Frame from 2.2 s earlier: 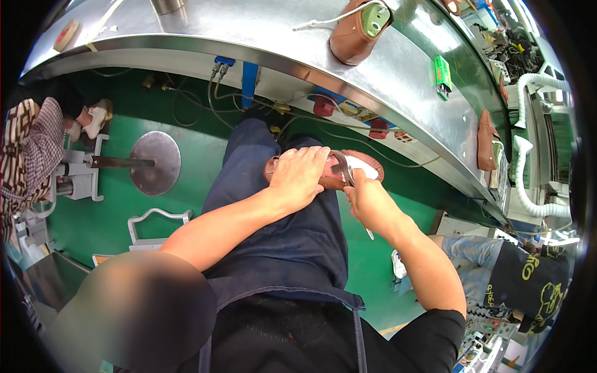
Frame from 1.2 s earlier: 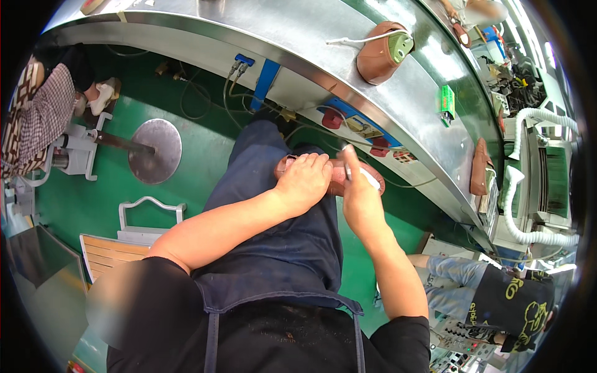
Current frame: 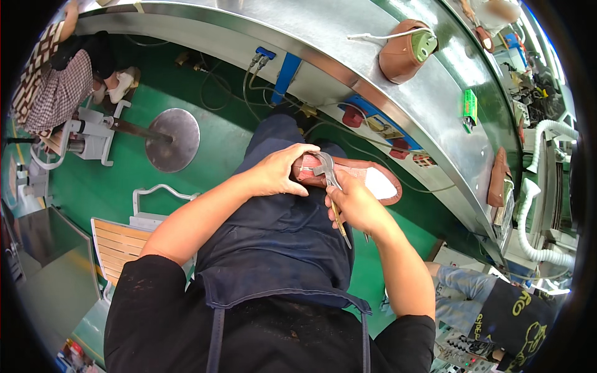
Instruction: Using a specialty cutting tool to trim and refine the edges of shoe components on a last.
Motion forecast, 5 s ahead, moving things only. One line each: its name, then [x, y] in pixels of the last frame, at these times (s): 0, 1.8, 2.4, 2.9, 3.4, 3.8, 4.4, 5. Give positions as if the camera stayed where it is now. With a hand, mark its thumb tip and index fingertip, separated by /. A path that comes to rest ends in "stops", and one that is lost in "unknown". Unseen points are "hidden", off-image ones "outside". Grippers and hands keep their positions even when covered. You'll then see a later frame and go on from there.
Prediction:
metal lasting pliers: [334, 191] [383, 192] [371, 207] [369, 208] [366, 207] [370, 208] [387, 214] [389, 192]
left hand: [306, 193]/[319, 150] [323, 193]/[340, 152] [340, 200]/[361, 156] [345, 198]/[375, 151] [347, 202]/[380, 156] [348, 199]/[377, 157] [345, 204]/[373, 172] [343, 205]/[373, 161]
right hand: [328, 192]/[321, 182] [373, 194]/[373, 182] [366, 207]/[361, 204] [368, 210]/[360, 199] [363, 207]/[359, 205] [371, 205]/[363, 194] [388, 215]/[386, 197] [388, 200]/[399, 164]

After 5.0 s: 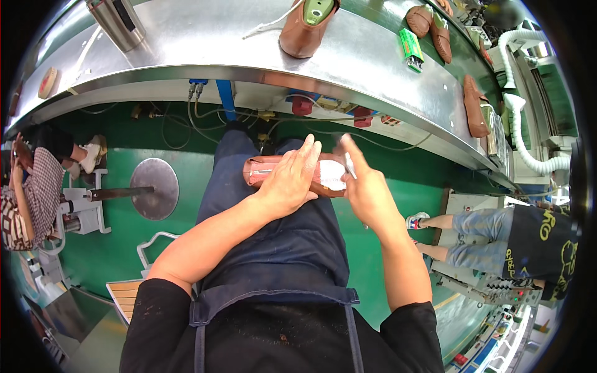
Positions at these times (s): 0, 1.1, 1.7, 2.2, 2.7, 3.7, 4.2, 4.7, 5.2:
brown leather loafer on green last: [300, 174] [276, 207] [281, 206] [281, 208] [283, 206] [278, 210] [314, 196] [398, 98] [368, 46]
brown leather loafer on green last: [308, 24] [308, 24] [308, 24] [308, 24] [308, 24] [308, 24] [308, 24] [308, 24] [307, 9]
metal lasting pliers: [350, 168] [317, 178] [295, 167] [299, 184] [276, 144] [392, 83] [406, 81] stops
left hand: [312, 196]/[319, 144] [268, 174]/[256, 157] [274, 174]/[260, 155] [277, 175]/[263, 153] [281, 185]/[262, 162] [285, 221]/[285, 201] [285, 205]/[275, 133] [315, 73]/[265, 12] [306, 16]/outside
right hand: [353, 176]/[349, 136] [318, 184]/[315, 171] [307, 171]/[305, 163] [299, 179]/[294, 191] [288, 167]/[277, 140] [394, 92]/[398, 78] [377, 211]/[320, 142] [421, 143]/[400, 110] [356, 66]/[382, 52]

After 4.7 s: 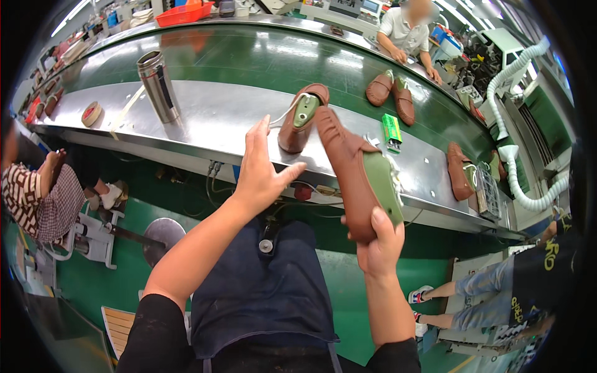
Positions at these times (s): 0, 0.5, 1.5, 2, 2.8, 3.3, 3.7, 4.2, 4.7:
brown leather loafer on green last: [359, 179] [349, 137] [350, 144] stops
brown leather loafer on green last: [301, 117] [301, 109] [252, 268] [264, 265] [265, 272] stops
metal lasting pliers: [382, 163] [382, 163] [382, 163] [382, 163] [382, 163] [382, 169] [400, 218] [297, 274] [300, 271]
left hand: [301, 164]/[266, 116] [300, 116]/[295, 99] [257, 253]/[250, 219] [267, 249]/[264, 215] [256, 236]/[265, 229] [260, 236]/[271, 231] [271, 247]/[276, 223] [274, 249]/[276, 223] [280, 251]/[287, 228]
right hand: [377, 212]/[367, 188] [339, 155]/[363, 140] [256, 298]/[265, 270] [277, 262]/[274, 244] [360, 199]/[380, 178] [378, 180]/[390, 172] [395, 215]/[390, 204] [291, 288]/[284, 279] [296, 281]/[286, 274]

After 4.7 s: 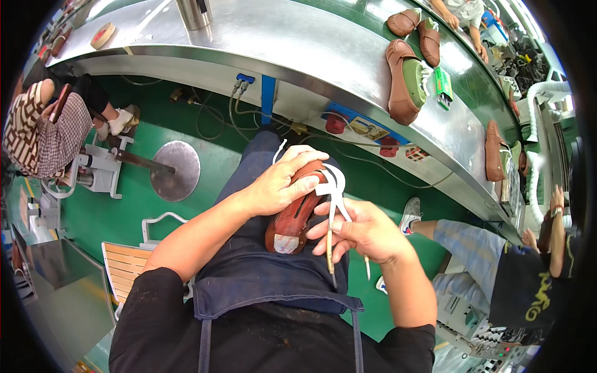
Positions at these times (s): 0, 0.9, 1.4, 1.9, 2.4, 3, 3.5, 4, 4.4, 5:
brown leather loafer on green last: [297, 207] [290, 267] [285, 270] [285, 265] [284, 210] [285, 204] [282, 204] [282, 202] [287, 202] [316, 206]
metal lasting pliers: [337, 210] [314, 311] [312, 314] [315, 308] [317, 212] [316, 200] [324, 185] [306, 174] [318, 179] [354, 202]
left hand: [315, 183]/[325, 157] [304, 296]/[314, 287] [293, 300]/[305, 284] [299, 291]/[307, 264] [298, 195]/[312, 164] [303, 167]/[309, 160] [293, 166]/[304, 152] [296, 171]/[308, 151] [293, 185]/[303, 145] [305, 231]/[295, 194]
right hand: [332, 221]/[318, 211] [300, 293]/[299, 279] [301, 297]/[302, 284] [306, 299]/[306, 285] [314, 224]/[312, 216] [315, 208]/[320, 207] [320, 204]/[324, 174] [311, 191]/[309, 162] [311, 192]/[320, 163] [345, 195]/[348, 180]

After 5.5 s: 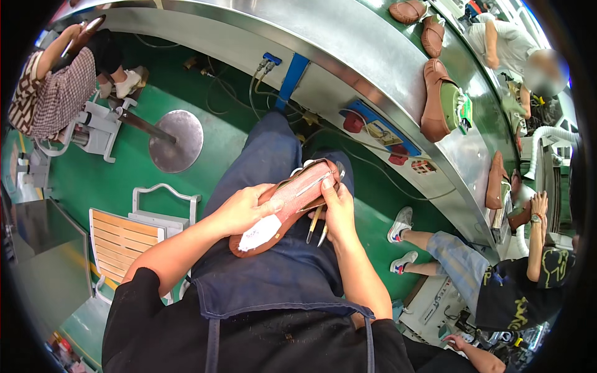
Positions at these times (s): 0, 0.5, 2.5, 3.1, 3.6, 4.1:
brown leather loafer on green last: [285, 207] [295, 202] [295, 198] [297, 197] stops
metal lasting pliers: [325, 207] [328, 202] [320, 195] [316, 202] [313, 205] [339, 173]
left hand: [281, 206]/[279, 189] [292, 205]/[283, 183] [285, 187]/[285, 176] [287, 172]/[298, 168] [311, 165]/[318, 155] [312, 168]/[312, 149]
right hand: [326, 178]/[319, 179] [335, 173]/[325, 172] [325, 202]/[312, 201] [314, 208]/[321, 207] [317, 218]/[324, 209] [342, 183]/[348, 177]

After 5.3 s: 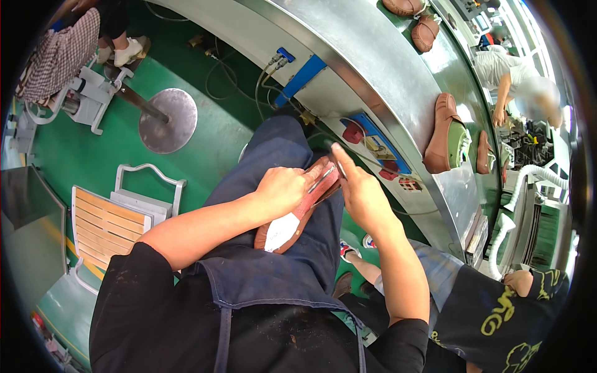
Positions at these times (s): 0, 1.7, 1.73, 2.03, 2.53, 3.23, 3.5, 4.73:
metal lasting pliers: [341, 172] [313, 223] [312, 223] [304, 214] [311, 219] [304, 222] [308, 222] [331, 230]
left hand: [305, 186]/[318, 166] [284, 192]/[284, 191] [283, 191]/[284, 191] [275, 190]/[291, 205] [279, 188]/[293, 205] [281, 188]/[296, 206] [280, 188]/[296, 208] [289, 206]/[297, 201]
right hand: [343, 182]/[336, 148] [320, 236]/[316, 222] [320, 236]/[316, 222] [325, 224]/[313, 208] [318, 228]/[309, 209] [310, 235]/[303, 211] [315, 235]/[308, 215] [332, 247]/[324, 238]

